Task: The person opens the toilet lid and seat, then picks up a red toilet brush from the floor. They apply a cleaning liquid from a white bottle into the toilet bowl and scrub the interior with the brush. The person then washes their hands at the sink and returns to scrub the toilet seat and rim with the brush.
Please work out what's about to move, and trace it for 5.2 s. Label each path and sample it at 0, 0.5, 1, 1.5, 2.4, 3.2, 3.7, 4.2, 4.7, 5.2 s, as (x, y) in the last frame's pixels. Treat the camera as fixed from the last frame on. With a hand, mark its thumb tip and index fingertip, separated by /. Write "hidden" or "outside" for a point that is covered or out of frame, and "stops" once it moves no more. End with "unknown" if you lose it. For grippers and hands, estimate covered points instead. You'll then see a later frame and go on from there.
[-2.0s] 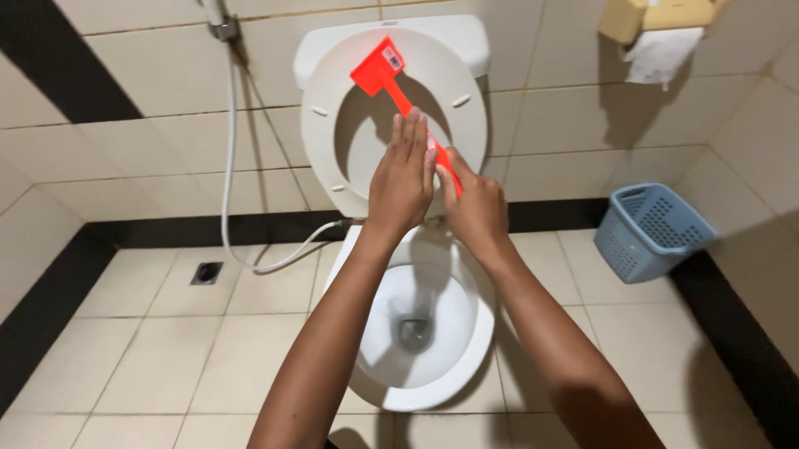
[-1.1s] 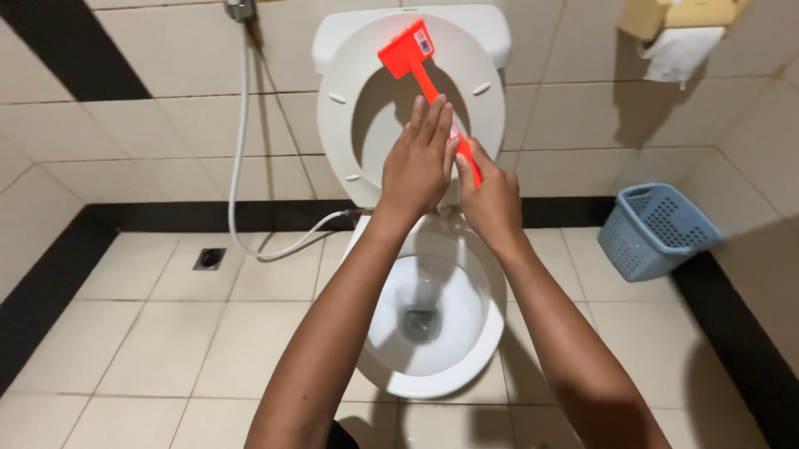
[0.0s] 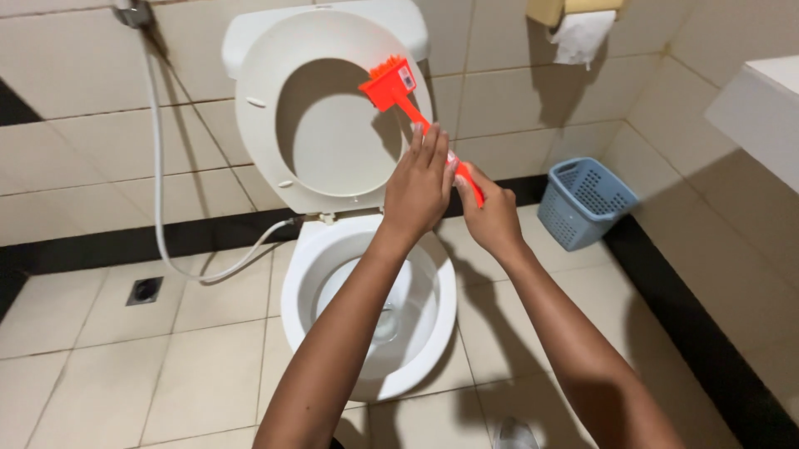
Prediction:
red toilet brush: (422, 123) (458, 160) (458, 181) (451, 154) (444, 190) (437, 168) (439, 171) (436, 145) (442, 185) (442, 180)
left hand: (453, 163)/(442, 132) (489, 205)/(479, 172) (481, 219)/(476, 190) (474, 193)/(465, 166) (465, 223)/(460, 200) (448, 199)/(449, 173) (451, 209)/(452, 181) (454, 182)/(450, 155) (455, 222)/(455, 194) (458, 216)/(454, 189)
right hand: (461, 179)/(462, 159) (495, 212)/(497, 192) (489, 230)/(489, 213) (476, 209)/(476, 194) (469, 236)/(465, 258) (462, 219)/(452, 235) (465, 223)/(459, 242) (463, 199)/(458, 220) (468, 231)/(464, 252) (465, 228)/(460, 248)

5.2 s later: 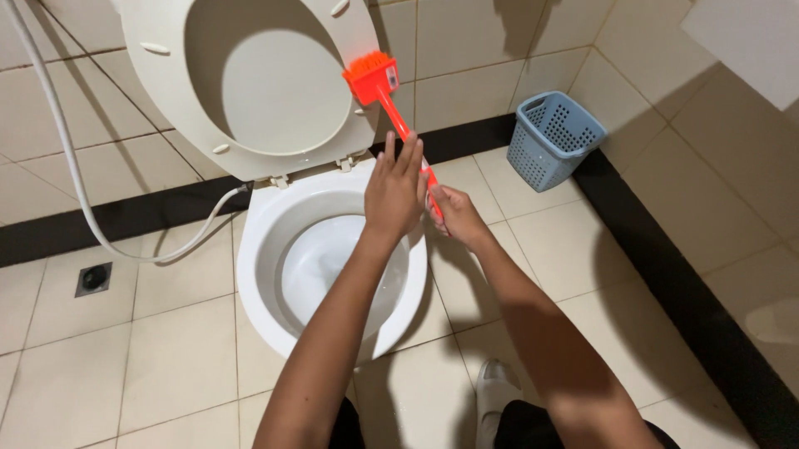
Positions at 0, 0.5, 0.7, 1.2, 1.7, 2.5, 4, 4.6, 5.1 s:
red toilet brush: (404, 132) (397, 98) (407, 123) (400, 103) (411, 160) (326, 193) (354, 177) (358, 178) (329, 176)
left hand: (425, 173)/(419, 142) (420, 141)/(412, 108) (426, 164)/(421, 130) (422, 151)/(417, 116) (431, 197)/(427, 169) (356, 209)/(337, 188) (382, 204)/(363, 176) (389, 206)/(368, 177) (355, 216)/(330, 186)
right hand: (434, 185)/(431, 207) (431, 157)/(427, 182) (440, 176)/(438, 200) (438, 161)/(434, 186) (451, 205)/(455, 224) (376, 207)/(391, 197) (404, 190)/(423, 180) (406, 188)/(426, 176) (380, 190)/(400, 180)

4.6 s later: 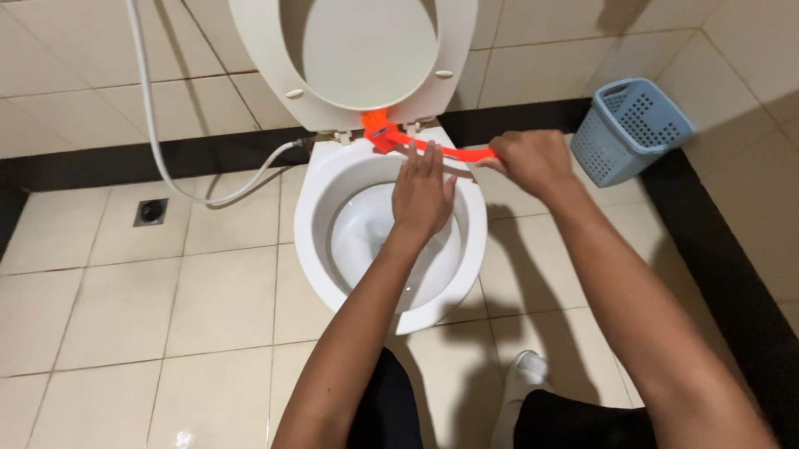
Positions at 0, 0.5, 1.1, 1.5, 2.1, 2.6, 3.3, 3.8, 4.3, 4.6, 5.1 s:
red toilet brush: (428, 147) (399, 142) (414, 140) (332, 135) (397, 96) (387, 49) (396, 46) (413, 107) (381, 73) (407, 111) (404, 116)
left hand: (454, 182)/(438, 148) (418, 187)/(398, 152) (460, 182)/(447, 141) (379, 173)/(363, 134) (439, 148)/(432, 114) (423, 108)/(415, 69) (441, 110)/(430, 72) (459, 158)/(446, 127) (435, 128)/(414, 91) (458, 157)/(439, 124) (461, 157)/(432, 125)
right hand: (478, 165)/(502, 155) (451, 163)/(473, 155) (464, 160)/(485, 153) (377, 154)/(401, 151) (440, 141)/(442, 140) (427, 104)/(427, 110) (442, 107)/(440, 114) (455, 158)/(460, 159) (434, 127)/(432, 127) (453, 148)/(460, 152) (446, 145)/(460, 145)

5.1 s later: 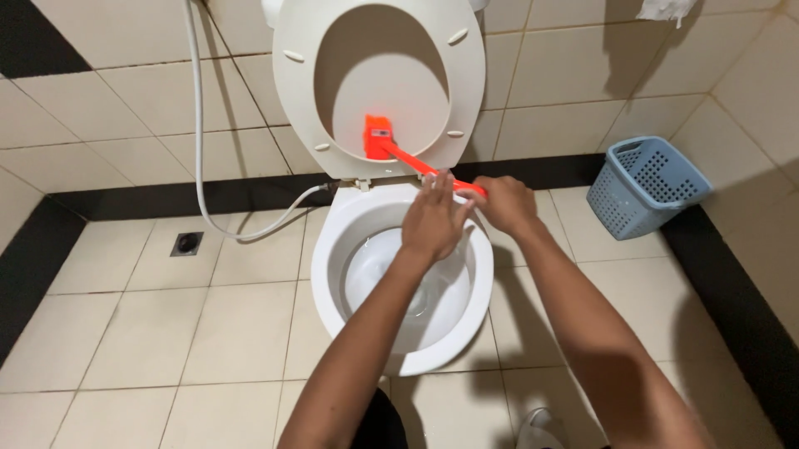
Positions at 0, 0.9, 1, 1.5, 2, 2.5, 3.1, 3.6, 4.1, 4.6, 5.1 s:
red toilet brush: (422, 167) (382, 155) (383, 153) (394, 148) (395, 144) (403, 132) (417, 138) (412, 138) (422, 143) (409, 118) (413, 117)
white toilet seat: (380, 72) (369, 143) (373, 140) (370, 116) (367, 85) (370, 73) (372, 64) stops
left hand: (473, 206)/(448, 176) (440, 200)/(408, 151) (443, 201)/(413, 153) (412, 150)/(373, 101) (396, 72)/(360, 23) (387, 50)/(356, 8) (414, 109)/(385, 67) (445, 175)/(431, 140) (451, 182)/(443, 151) (435, 166)/(429, 132) (433, 163)/(431, 128)
right hand: (460, 194)/(474, 194) (424, 179)/(434, 181) (426, 178)/(437, 178) (418, 165)/(438, 172) (429, 169)/(448, 176) (445, 168)/(463, 179) (450, 170)/(464, 184) (451, 179)/(463, 189) (458, 185)/(473, 200) (443, 162)/(455, 177) (444, 157)/(453, 170)

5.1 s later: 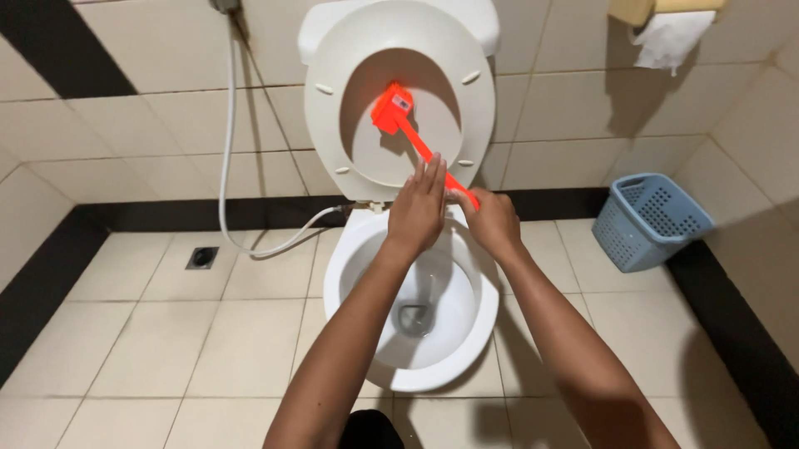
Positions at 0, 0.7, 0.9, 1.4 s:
red toilet brush: (423, 150) (401, 135) (409, 135) (415, 155)
left hand: (443, 195)/(441, 161) (423, 182)/(418, 146) (433, 181)/(428, 146) (441, 207)/(438, 170)
right hand: (454, 190)/(463, 202) (430, 177)/(442, 191) (440, 177)/(451, 187) (451, 199)/(462, 214)

